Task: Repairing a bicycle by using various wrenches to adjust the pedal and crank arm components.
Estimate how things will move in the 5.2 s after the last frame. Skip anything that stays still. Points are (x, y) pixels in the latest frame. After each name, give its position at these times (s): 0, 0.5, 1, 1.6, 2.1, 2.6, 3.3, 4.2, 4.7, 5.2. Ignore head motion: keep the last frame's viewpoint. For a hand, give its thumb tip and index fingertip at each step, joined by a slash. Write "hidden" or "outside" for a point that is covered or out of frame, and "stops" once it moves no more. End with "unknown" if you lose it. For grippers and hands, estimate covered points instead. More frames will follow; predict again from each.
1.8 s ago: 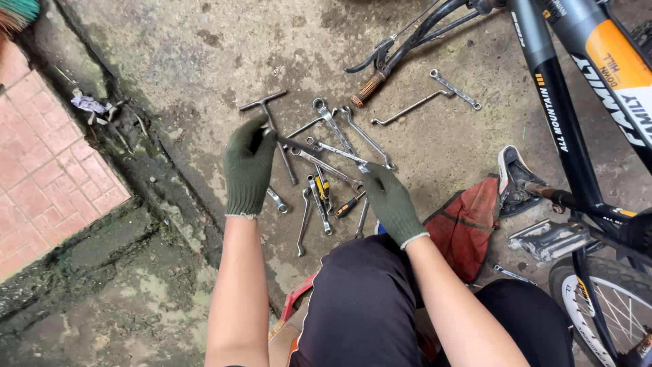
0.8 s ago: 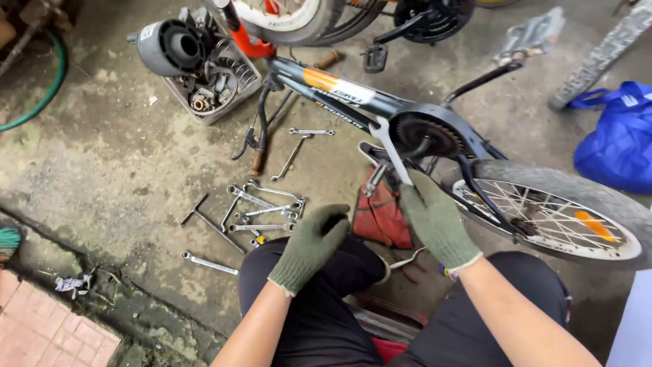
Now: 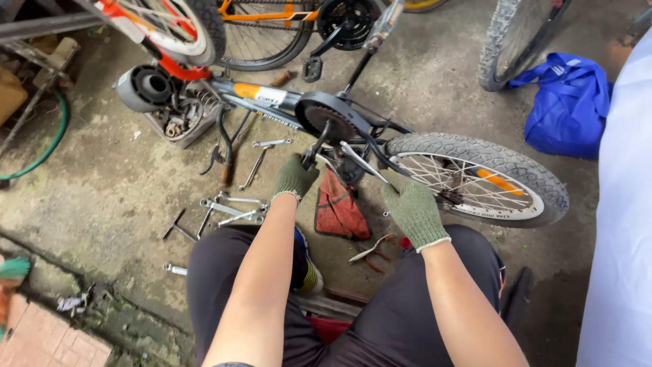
large silver combination wrench: (366, 165) (367, 173) (372, 187) (397, 193) (431, 200) (424, 192) (399, 178) (401, 174) (384, 170) (395, 168)
gray bicycle pedal with crank arm: (309, 159) (303, 173) (304, 183) (319, 180) (362, 188) (362, 182) (354, 175) (359, 175) (350, 170) (349, 171)
left hand: (317, 170)/(302, 162) (300, 183)/(295, 178) (314, 194)/(297, 182) (317, 187)/(311, 186) (364, 195)/(355, 192) (372, 191)/(365, 175) (359, 181)/(345, 172) (355, 185)/(353, 174) (348, 173)/(345, 170) (356, 175)/(346, 166)
right hand: (384, 186)/(382, 174) (387, 195)/(381, 183) (394, 215)/(393, 203) (413, 220)/(417, 203) (452, 225)/(456, 218) (445, 208)/(443, 197) (419, 190)/(414, 178) (423, 192)/(422, 178) (400, 186)/(397, 175) (426, 168)/(433, 143)

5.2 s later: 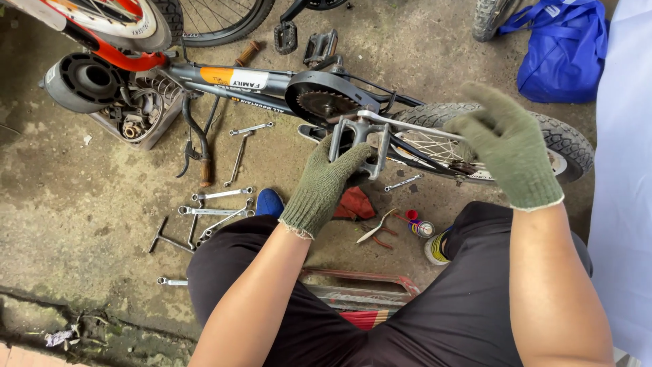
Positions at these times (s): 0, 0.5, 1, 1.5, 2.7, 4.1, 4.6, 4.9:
large silver combination wrench: (418, 127) (431, 118) (425, 121) (429, 121) (467, 132) (426, 174) (425, 183) (402, 180)
gray bicycle pedal with crank arm: (360, 147) (360, 130) (359, 144) (380, 147) (368, 164) (333, 147) (331, 141) (317, 133)
left hand: (370, 146)/(356, 135) (391, 143)/(370, 81) (392, 102)/(394, 89) (401, 130)/(396, 133) (376, 170)/(360, 140) (316, 130)/(322, 126) (326, 142)/(330, 126) (303, 122)/(316, 109)
right hand: (459, 121)/(464, 85) (513, 102)/(499, 80) (511, 84)/(483, 92) (467, 77)/(446, 100) (581, 91)/(534, 120) (410, 138)/(417, 110) (433, 163)/(430, 145) (434, 168)/(420, 157)

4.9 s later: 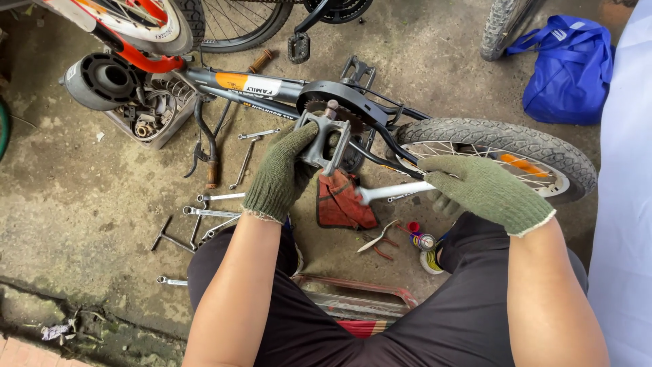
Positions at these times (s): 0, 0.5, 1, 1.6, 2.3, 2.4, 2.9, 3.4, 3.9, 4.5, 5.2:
large silver combination wrench: (402, 190) (408, 153) (401, 127) (379, 138) (373, 131) (387, 131) (423, 107) (425, 107) (420, 116) (323, 89) (284, 88)
gray bicycle pedal with crank arm: (323, 142) (312, 131) (321, 137) (328, 138) (325, 139) (326, 136) (344, 138) (350, 136) (349, 133) (357, 141) (339, 137)
left hand: (310, 131)/(323, 119) (292, 120)/(309, 112) (309, 124)/(321, 117) (314, 126)/(325, 106) (316, 125)/(325, 104) (326, 125)/(322, 97) (331, 121)/(330, 96) (364, 131)/(361, 97) (374, 137)/(369, 121) (359, 121)/(357, 116) (324, 100)/(323, 97)
right hand: (433, 180)/(420, 169) (454, 170)/(438, 149) (448, 157)/(441, 131) (406, 159)/(396, 143) (392, 152)/(382, 127) (409, 148)/(410, 103) (455, 107)/(485, 83) (410, 106)/(418, 78) (391, 129)/(398, 96) (351, 152)/(362, 105) (351, 156)/(359, 109)

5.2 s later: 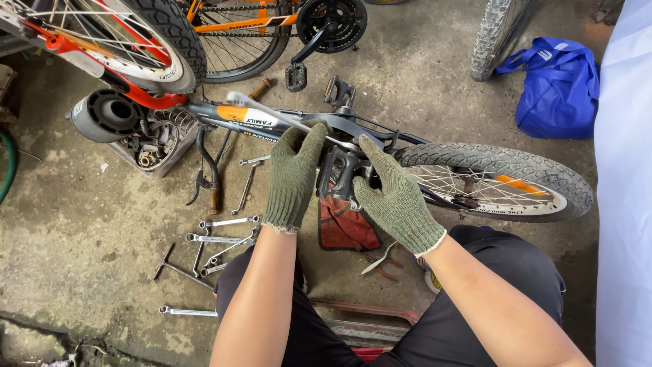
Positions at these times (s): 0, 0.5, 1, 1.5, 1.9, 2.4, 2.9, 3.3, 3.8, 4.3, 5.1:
large silver combination wrench: (285, 119) (308, 148) hidden hidden hidden hidden (371, 162) (387, 156) (410, 140) (427, 132) (405, 137)
gray bicycle pedal with crank arm: (341, 174) (345, 175) (347, 175) (347, 177) (347, 177) (331, 175) (331, 175) (330, 175) (349, 182) (370, 189) (372, 193)
left hand: (324, 130)/(323, 126) (334, 168)/(334, 146) (338, 162)/(333, 157) (353, 168)/(337, 155) (353, 162)/(352, 152) (391, 171)/(386, 157) (398, 170)/(399, 166) (340, 179)/(346, 159) (322, 151)/(323, 144) (358, 170)/(346, 149) (372, 169)/(362, 149)
right hand: (351, 183)/(358, 138) (349, 179)/(359, 136) (353, 178)/(357, 134) (354, 180)/(358, 137) (354, 178)/(359, 135) (377, 171)/(386, 122) (422, 197)/(420, 172) (440, 183)/(437, 165) (466, 144)/(471, 131) (414, 138)/(408, 128) (378, 162)/(380, 148)

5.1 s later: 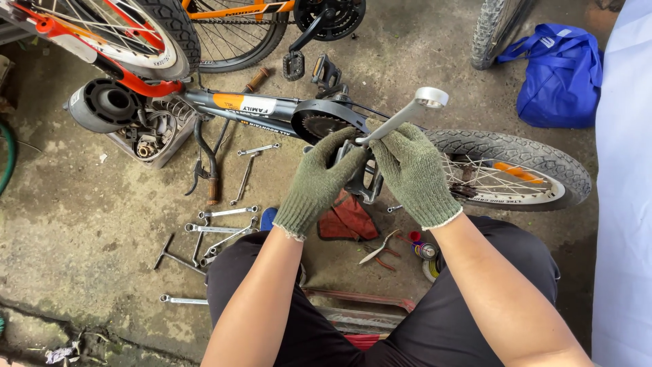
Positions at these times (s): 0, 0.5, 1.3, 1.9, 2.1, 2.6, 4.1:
large silver combination wrench: (399, 118) (382, 127) (299, 126) (313, 149) (314, 151) (321, 162) (391, 150)
left hand: (365, 153)/(356, 132) (383, 154)/(356, 122) (344, 127)/(344, 126) (326, 144)/(348, 142) (340, 141)/(352, 144) (352, 151)/(363, 149) (348, 140)/(344, 125)
right hand: (372, 145)/(373, 131) (363, 150)/(369, 129) (363, 154)/(370, 119) (369, 151)/(375, 131) (384, 141)/(383, 129) (385, 173)/(374, 159) (414, 166)/(403, 137)

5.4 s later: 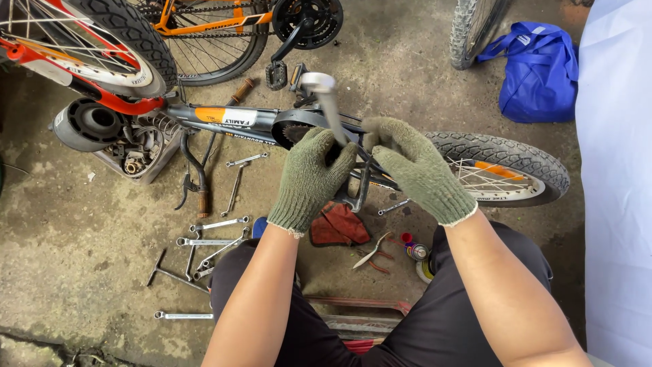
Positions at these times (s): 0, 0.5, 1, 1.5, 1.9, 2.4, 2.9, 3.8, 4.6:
large silver combination wrench: (332, 114) (299, 135) (284, 143) (298, 165) (305, 168) hidden hidden (387, 168) (406, 148)
gray bicycle pedal with crank arm: (354, 183) (346, 180) (335, 178) (334, 178) (343, 179) (344, 179) (342, 181) (339, 183) (331, 183)
left hand: (357, 150)/(345, 147) (336, 139)/(331, 131) (312, 132)/(313, 137) (333, 159)/(340, 161) (311, 156)/(325, 158) (304, 190)/(316, 190) (307, 214)/(318, 212) (299, 215)/(309, 211) (317, 159)/(329, 156)
right hand: (372, 152)/(365, 123) (352, 186)/(359, 173) (348, 182)/(355, 169) (361, 166)/(357, 163) (368, 178)/(360, 169) (374, 178)/(359, 153) (370, 178)/(357, 154) (419, 193)/(411, 177) (464, 157)/(456, 137)

